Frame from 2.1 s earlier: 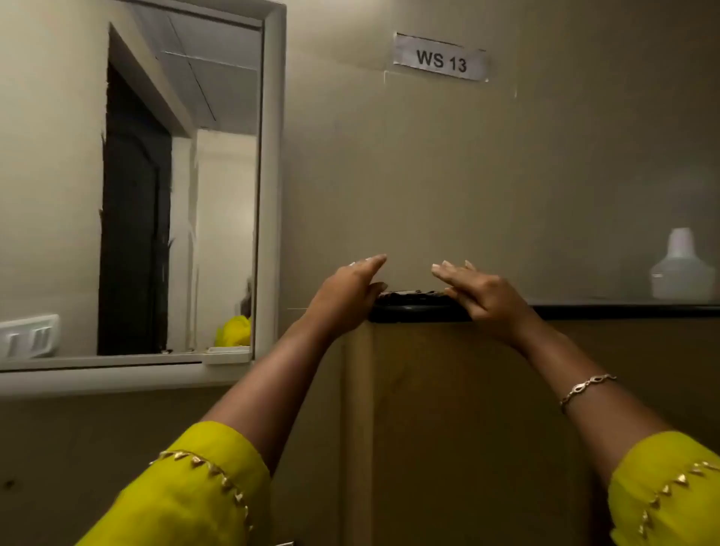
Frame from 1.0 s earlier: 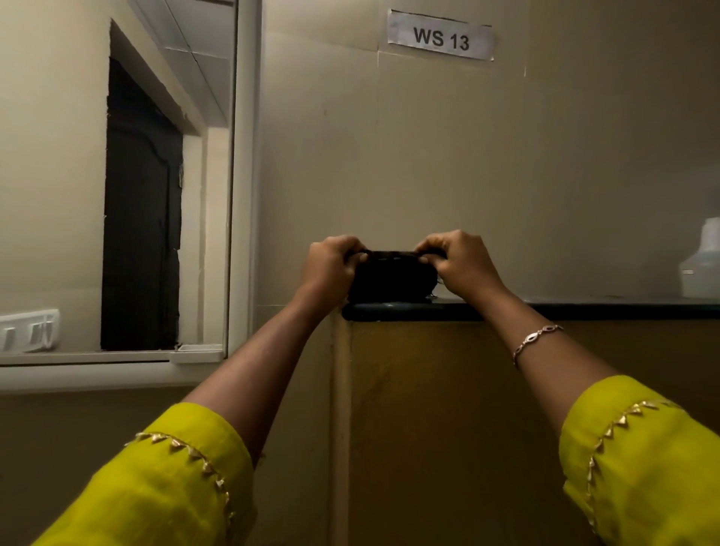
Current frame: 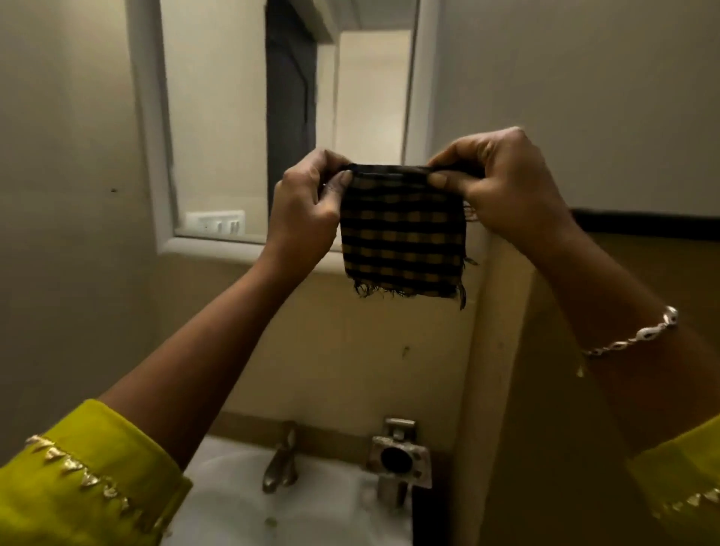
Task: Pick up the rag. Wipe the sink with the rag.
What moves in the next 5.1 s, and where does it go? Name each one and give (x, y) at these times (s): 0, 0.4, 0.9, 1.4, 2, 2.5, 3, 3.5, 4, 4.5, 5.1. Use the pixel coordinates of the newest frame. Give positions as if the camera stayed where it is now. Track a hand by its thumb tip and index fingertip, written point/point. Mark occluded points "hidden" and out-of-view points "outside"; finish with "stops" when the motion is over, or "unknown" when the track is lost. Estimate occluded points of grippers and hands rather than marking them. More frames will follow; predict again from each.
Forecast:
dark checked rag: (403, 233) (306, 349) (243, 474) (215, 516) (251, 473) (252, 475) (250, 468) (238, 461) (189, 458) (219, 458) (231, 465)
left hand: (345, 172)/(357, 176) (270, 289)/(279, 291) (242, 411)/(249, 409) outside/(128, 514) outside/(111, 521) outside/(112, 517) outside/(112, 517) outside/(113, 515) stops
right hand: (427, 173)/(419, 162) (335, 319)/(320, 312) (239, 467)/(234, 457) (211, 505)/(215, 496) (230, 515)/(242, 468) (227, 496)/(244, 462) (225, 483)/(243, 454) (212, 474)/(231, 445) (165, 464)/(171, 444) (198, 470)/(206, 446) (206, 478)/(224, 450)

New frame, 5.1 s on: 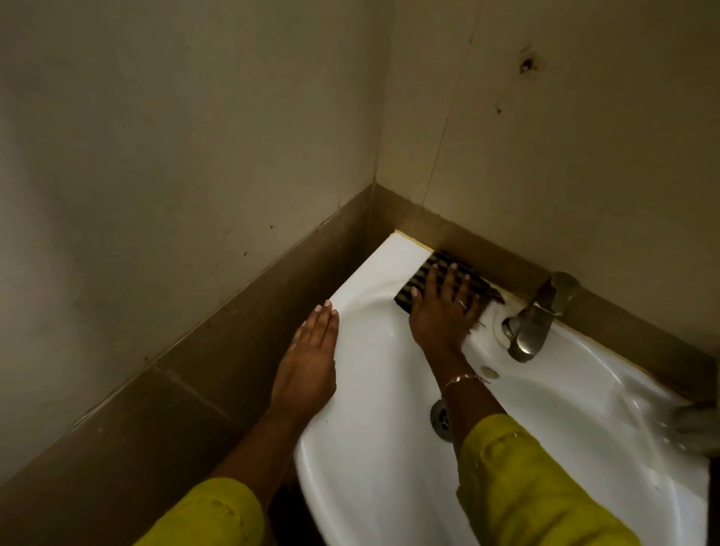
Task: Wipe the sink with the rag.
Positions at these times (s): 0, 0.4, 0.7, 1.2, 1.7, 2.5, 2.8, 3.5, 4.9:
dark checked rag: (446, 286) (387, 265) (365, 286) (450, 298) (443, 297) (357, 299) (334, 313) (320, 365) outside
left hand: (332, 348)/(332, 299) (347, 348)/(329, 297) (361, 353)/(323, 294) (353, 352)/(322, 297) (338, 347)/(314, 301) (313, 333)/(299, 304) (293, 330)/(279, 318) (281, 325)/(310, 336) (316, 386)/(287, 352)
right hand: (417, 290)/(438, 265) (357, 267)/(366, 244) (334, 297)/(335, 272) (419, 310)/(433, 275) (409, 310)/(431, 275) (331, 286)/(342, 263) (301, 315)/(302, 306) (276, 370)/(299, 323) outside

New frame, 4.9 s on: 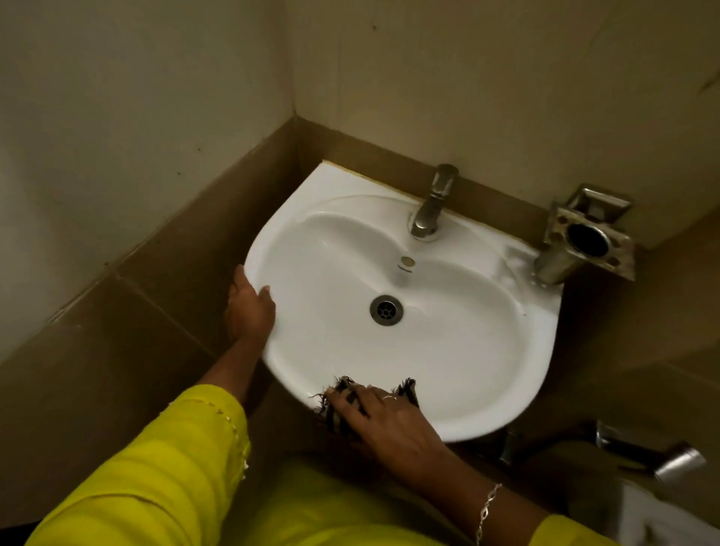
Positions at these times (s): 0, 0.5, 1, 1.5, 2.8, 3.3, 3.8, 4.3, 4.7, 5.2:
dark checked rag: (368, 408) (459, 413) (504, 402) (510, 377) (522, 269) (491, 248) (455, 249) (402, 236) (383, 212) (292, 240)
left hand: (264, 287)/(236, 265) (264, 285)/(237, 265) (265, 286)/(238, 266) (264, 287)/(238, 268) (264, 288)/(238, 268) (265, 287)/(237, 267) (261, 283)/(239, 266) (260, 280)/(237, 265) (255, 276)/(237, 263) (249, 270)/(238, 262)
right hand: (352, 455)/(332, 403) (451, 428)/(421, 402) (511, 426)/(470, 378) (486, 375)/(528, 345) (483, 274)/(521, 253) (456, 247)/(493, 231) (418, 257)/(439, 232) (383, 263)/(386, 225) (351, 218)/(365, 190) (276, 250)/(275, 222)

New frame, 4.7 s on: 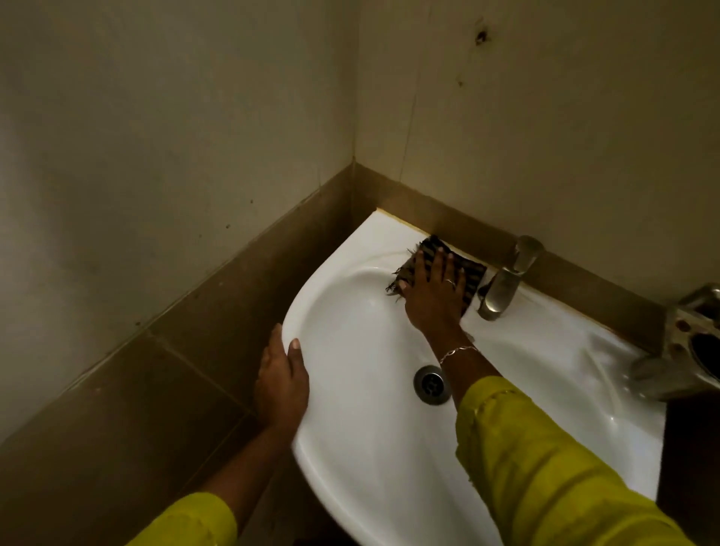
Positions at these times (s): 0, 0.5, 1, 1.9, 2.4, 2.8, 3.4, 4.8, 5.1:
dark checked rag: (440, 275) (337, 300) (328, 316) (330, 431) (382, 502) (463, 540) (588, 479) (388, 294) (384, 297)
left hand: (293, 340)/(275, 320) (288, 335)/(277, 320) (278, 337)/(278, 321) (280, 335)/(290, 319) (306, 350)/(285, 314) stops
right hand: (404, 278)/(422, 248) (319, 310)/(321, 277) (305, 313)/(322, 280) (312, 447)/(307, 395) (383, 537)/(355, 472) outside/(420, 504) (568, 512)/(532, 475) (384, 309)/(360, 293) (364, 322)/(362, 280)

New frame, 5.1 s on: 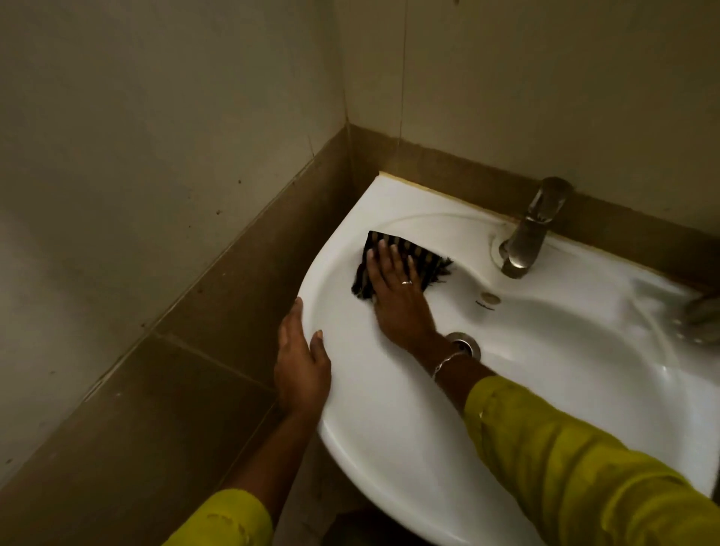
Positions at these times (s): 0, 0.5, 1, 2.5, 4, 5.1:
dark checked rag: (397, 267) (388, 276) (348, 300) (485, 471) (437, 286) (377, 296)
left hand: (319, 329)/(297, 295) (317, 323)/(295, 296) (298, 319)/(289, 301) (329, 332)/(289, 305) (316, 330)/(290, 304) (313, 322)/(289, 302)
right hand: (380, 296)/(372, 252) (341, 283)/(372, 251) (337, 308)/(332, 279) (481, 494)/(442, 455) (441, 308)/(412, 277) (348, 298)/(353, 271)

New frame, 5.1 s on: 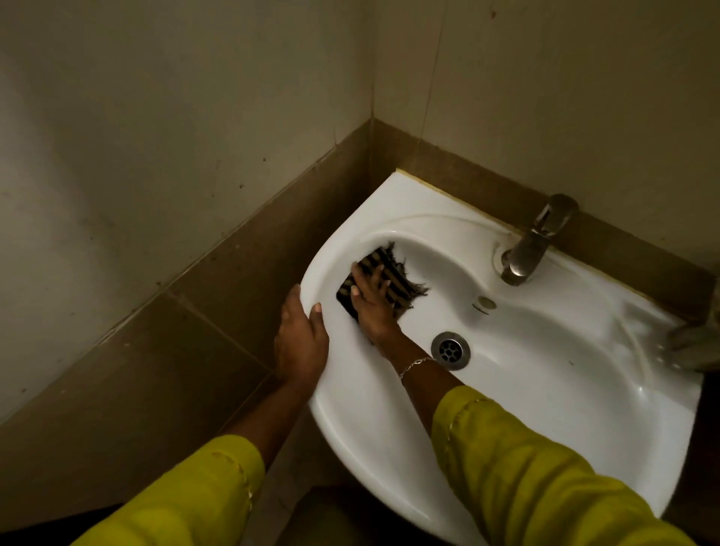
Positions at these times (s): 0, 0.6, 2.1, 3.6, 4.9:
dark checked rag: (379, 287) (348, 337) (552, 407) (358, 315) (520, 410)
left hand: (316, 303)/(296, 282) (313, 298)/(296, 283) (331, 314)/(295, 285) (326, 303)/(309, 274) (355, 343)/(357, 332)
right hand: (352, 285)/(359, 260) (340, 356)/(335, 320) (557, 434)/(514, 398) (339, 325)/(339, 293) (509, 431)/(487, 391)

